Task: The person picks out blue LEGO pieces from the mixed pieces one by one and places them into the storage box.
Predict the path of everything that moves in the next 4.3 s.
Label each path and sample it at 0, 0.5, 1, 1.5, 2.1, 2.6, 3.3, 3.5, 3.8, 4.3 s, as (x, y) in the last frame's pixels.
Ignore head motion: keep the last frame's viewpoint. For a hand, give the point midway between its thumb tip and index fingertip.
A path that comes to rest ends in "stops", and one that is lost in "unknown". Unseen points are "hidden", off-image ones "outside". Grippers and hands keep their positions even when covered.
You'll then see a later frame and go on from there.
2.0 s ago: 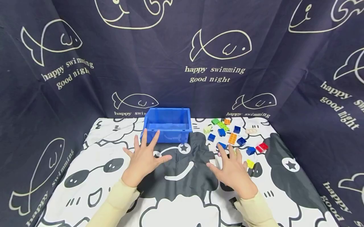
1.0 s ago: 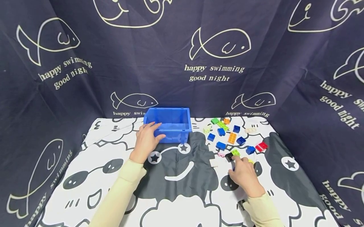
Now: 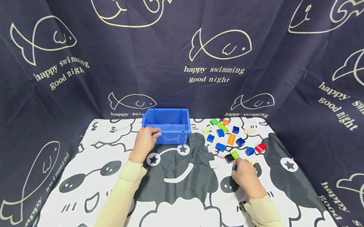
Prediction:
small blue LEGO brick: (234, 168) (229, 149) (213, 134) (196, 120) (174, 115) (169, 118) (169, 127) stops
right hand: (239, 171) (233, 150) (216, 134) (198, 120) (177, 115) (173, 119) (172, 121) (172, 118) (179, 113) (205, 110)

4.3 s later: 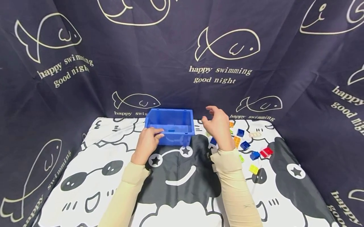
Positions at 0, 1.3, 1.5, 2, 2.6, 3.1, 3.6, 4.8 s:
blue square LEGO brick: (213, 141) (213, 141) (213, 141) hidden hidden (216, 130) (217, 125) (187, 109)
right hand: (209, 112) (217, 132) (217, 139) (217, 141) (217, 141) (218, 133) (220, 125) (189, 109)

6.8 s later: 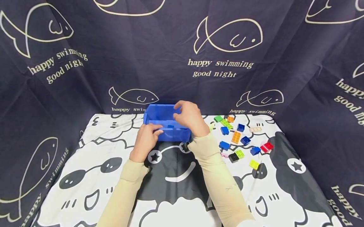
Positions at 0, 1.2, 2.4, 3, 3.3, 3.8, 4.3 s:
blue rectangular LEGO brick: (225, 146) (225, 146) (224, 146) (222, 146) (222, 145) (224, 138) hidden
right hand: (178, 111) (231, 122) (224, 143) (223, 144) (224, 141) (225, 134) (227, 129)

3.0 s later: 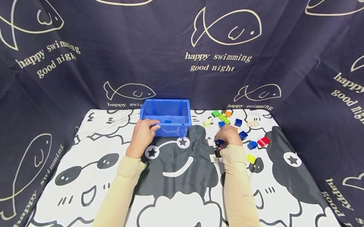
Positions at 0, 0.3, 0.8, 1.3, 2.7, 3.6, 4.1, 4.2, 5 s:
blue rectangular LEGO brick: (220, 142) (219, 141) (222, 134) hidden (201, 95) (168, 100) hidden hidden hidden
right hand: (221, 139) (222, 136) (223, 129) (224, 124) (202, 94) (171, 102) (168, 110) (168, 111) (168, 113)

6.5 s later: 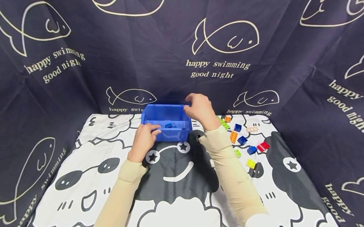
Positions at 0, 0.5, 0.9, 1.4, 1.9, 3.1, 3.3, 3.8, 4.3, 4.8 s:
blue square LEGO brick: (222, 131) (222, 131) (222, 131) (222, 131) hidden hidden (218, 129) (219, 124) (219, 118) (205, 106)
right hand: (190, 103) (211, 105) (222, 112) (224, 120) (225, 124) (222, 132) (222, 131) (222, 126) (222, 119) (206, 106)

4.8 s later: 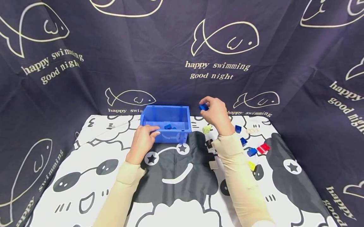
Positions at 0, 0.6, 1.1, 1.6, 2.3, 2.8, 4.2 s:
blue square LEGO brick: (203, 107) (179, 101) (169, 103) (165, 107) hidden hidden (167, 125)
right hand: (205, 107) (181, 102) (172, 105) (168, 109) (168, 115) (168, 116) (183, 104)

